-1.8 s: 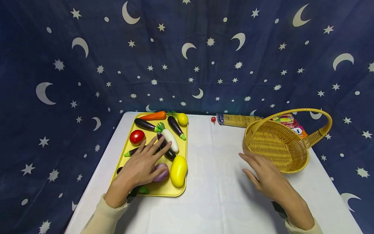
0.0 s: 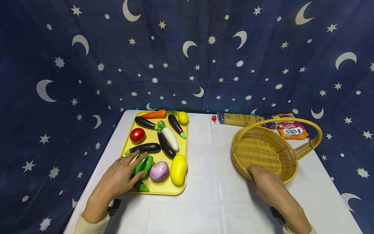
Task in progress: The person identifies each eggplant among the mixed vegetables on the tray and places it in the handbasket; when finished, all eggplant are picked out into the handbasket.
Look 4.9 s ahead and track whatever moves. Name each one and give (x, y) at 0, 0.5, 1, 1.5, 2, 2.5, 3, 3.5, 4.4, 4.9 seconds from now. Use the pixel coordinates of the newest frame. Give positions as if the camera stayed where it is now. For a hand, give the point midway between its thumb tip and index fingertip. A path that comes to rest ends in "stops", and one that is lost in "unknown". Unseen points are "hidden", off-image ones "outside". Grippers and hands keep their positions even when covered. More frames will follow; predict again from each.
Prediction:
wicker basket with handle: (264, 155) (259, 158) (258, 160) stops
dark purple eggplant: (136, 183) (136, 183) (136, 183) (136, 183) (136, 183) (136, 183) (136, 183) (136, 183) (127, 175) (128, 177)
left hand: (146, 164) (144, 166) (137, 157) (128, 169) (127, 183) (112, 182) stops
right hand: (251, 176) (247, 183) (244, 183) (243, 184) (243, 184) (241, 184) (241, 184) (202, 175) (141, 187) (143, 186)

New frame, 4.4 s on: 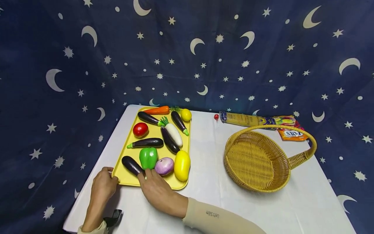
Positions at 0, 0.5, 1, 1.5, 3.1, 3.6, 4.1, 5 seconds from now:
dark purple eggplant: (134, 168) (134, 170) (134, 169) (154, 153) (248, 142) (248, 146) stops
right hand: (144, 181) (146, 180) (146, 177) (168, 165) (262, 140) (263, 143) (260, 149) (196, 135)

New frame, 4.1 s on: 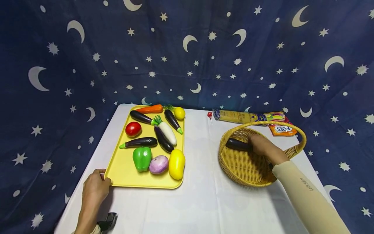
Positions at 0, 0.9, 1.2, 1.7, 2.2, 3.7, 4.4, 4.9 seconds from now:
dark purple eggplant: (172, 120) (172, 120) (172, 120) (172, 120) (173, 119) (257, 152) (245, 146) (244, 149)
right hand: (253, 145) (191, 133) (183, 126) (180, 129) (183, 123) (278, 154) (262, 145) (260, 148)

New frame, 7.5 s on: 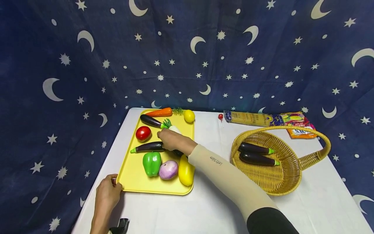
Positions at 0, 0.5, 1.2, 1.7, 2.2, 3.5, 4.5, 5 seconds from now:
dark purple eggplant: (150, 147) (150, 148) (151, 140) (176, 137) (252, 157) (266, 167) (265, 173) (265, 173)
right hand: (162, 143) (161, 144) (161, 139) (190, 138) (275, 160) (281, 167) (282, 168) (233, 162)

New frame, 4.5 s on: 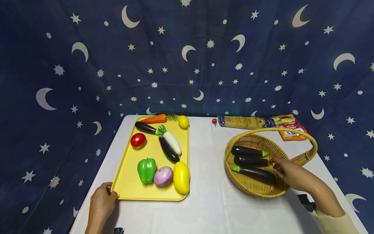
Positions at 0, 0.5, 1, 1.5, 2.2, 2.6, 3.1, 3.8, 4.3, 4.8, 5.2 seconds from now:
dark purple eggplant without green stem: (169, 150) (169, 150) (169, 150) (164, 148) (164, 147) (162, 150) (167, 152) (211, 151) (250, 166) (269, 173) (262, 173)
right hand: (273, 169) (224, 164) (174, 151) (169, 155) (167, 151) (170, 152) (174, 152) (223, 152) (274, 168) (290, 172) (277, 171)

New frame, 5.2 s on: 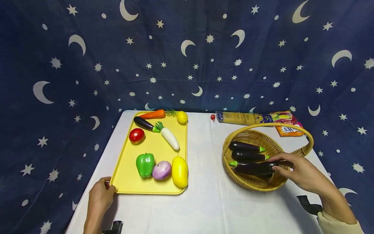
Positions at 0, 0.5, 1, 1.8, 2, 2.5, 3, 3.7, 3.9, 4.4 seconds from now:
dark purple eggplant without green stem: (259, 168) (257, 171) (256, 174) stops
right hand: (273, 166) (273, 170) (271, 172) (183, 145) (160, 131) (150, 128) (150, 126) (148, 127) (148, 128) (151, 121)

